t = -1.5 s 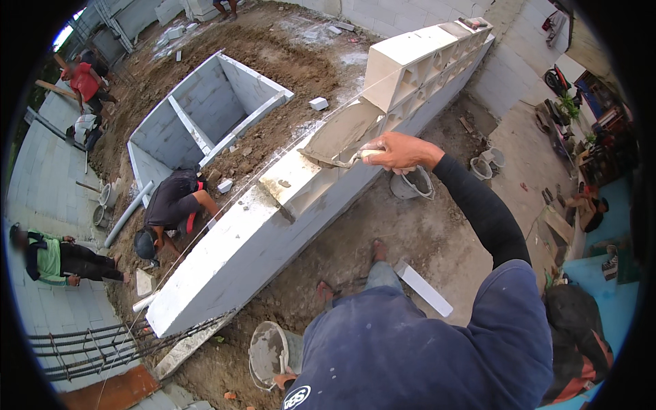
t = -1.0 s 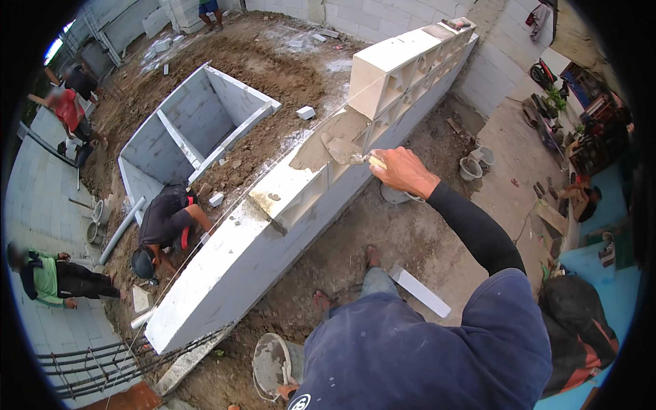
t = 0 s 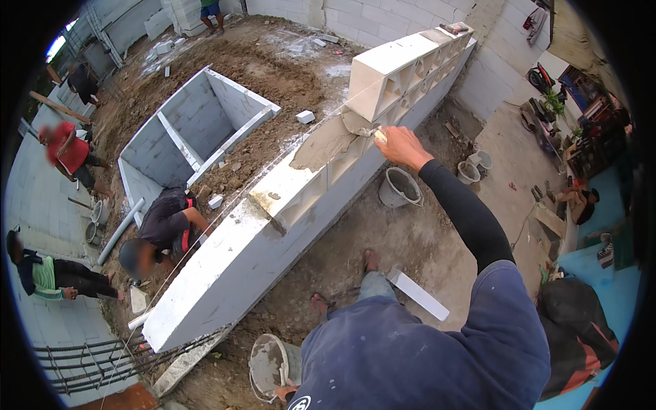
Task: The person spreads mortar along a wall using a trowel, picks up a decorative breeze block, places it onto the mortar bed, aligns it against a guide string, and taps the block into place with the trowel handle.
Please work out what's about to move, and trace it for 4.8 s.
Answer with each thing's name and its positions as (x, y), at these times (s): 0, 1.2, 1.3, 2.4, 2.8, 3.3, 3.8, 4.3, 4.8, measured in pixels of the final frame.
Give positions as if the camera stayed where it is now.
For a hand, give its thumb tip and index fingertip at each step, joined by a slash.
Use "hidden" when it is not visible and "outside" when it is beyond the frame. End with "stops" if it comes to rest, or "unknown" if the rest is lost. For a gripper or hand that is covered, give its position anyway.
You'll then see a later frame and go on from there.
steel trowel with pale handle: (364, 129) (338, 162) (332, 171) (323, 188) (348, 143) (395, 197) (397, 148) (394, 179) (390, 222)
pale plastic mortar bucket: (274, 367) (269, 371) (269, 372) (260, 373) (271, 363) (273, 357) (293, 322) (366, 216) (434, 134)
left hand: (282, 381)/(281, 388) (268, 385)/(272, 391) (268, 384)/(271, 391) (240, 391)/(243, 393) (252, 381)/(255, 384) (249, 378)/(252, 380) (261, 374)/(262, 375) (309, 310)/(300, 316) (356, 255)/(345, 252)
right hand: (377, 142)/(382, 140) (355, 180)/(358, 168) (355, 188)/(357, 176) (332, 212)/(336, 201) (350, 176)/(357, 163) (393, 220)/(396, 214) (407, 152)/(410, 162) (412, 178)/(413, 185) (413, 238)/(413, 231)

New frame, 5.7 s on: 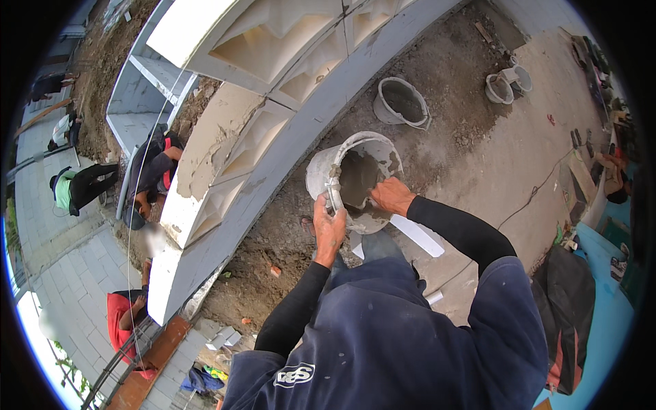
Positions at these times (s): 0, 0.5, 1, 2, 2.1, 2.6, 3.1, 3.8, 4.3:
steel trowel with pale handle: (367, 195) (386, 201) (385, 173) (246, 211) (230, 225) (234, 219) (273, 140) (198, 256) (210, 236)
pale plastic mortar bucket: (355, 181) (380, 150) (366, 124) (298, 174) stops
left hand: (342, 209)/(335, 194) (333, 196)/(318, 188) (333, 163)/(323, 161) (260, 263)/(264, 264) (255, 264)/(258, 263) (256, 264)/(256, 260) (250, 259)/(250, 255) (249, 264)/(252, 261) (250, 268)/(253, 265)
right hand: (377, 201)/(380, 196) (396, 215)/(400, 215) (388, 191)/(394, 193) (267, 244)/(268, 224) (249, 246)/(245, 226) (270, 256)/(259, 239) (292, 174)/(311, 168) (208, 272)/(220, 255) (239, 264)/(231, 245)

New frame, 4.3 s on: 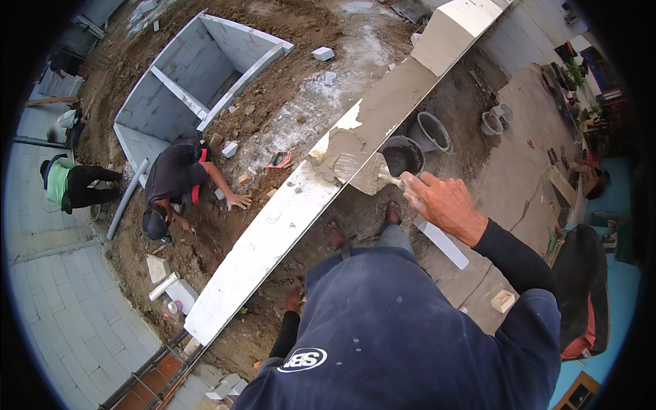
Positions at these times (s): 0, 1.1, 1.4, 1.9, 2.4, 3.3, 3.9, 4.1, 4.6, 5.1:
steel trowel with pale handle: (371, 174) (345, 168) (399, 170) (371, 136) (349, 174) (351, 211) (401, 205) (379, 171) (405, 192) (369, 191)
left hand: (301, 288)/(301, 287) (292, 289)/(289, 284) (289, 285)/(286, 282) (289, 279)/(288, 278) (287, 284)/(286, 281) (287, 286)/(285, 280) (284, 291)/(280, 285) (281, 290)/(280, 288) (288, 295)/(285, 292) (301, 279)/(303, 279)
right hand: (410, 197)/(406, 175) (388, 199)/(387, 179) (425, 202)/(427, 185) (402, 160)/(408, 150) (381, 189)/(390, 183) (387, 227)/(390, 214) (423, 236)/(429, 226) (381, 207)/(392, 194) (421, 224)/(423, 210) (393, 217)/(397, 214)

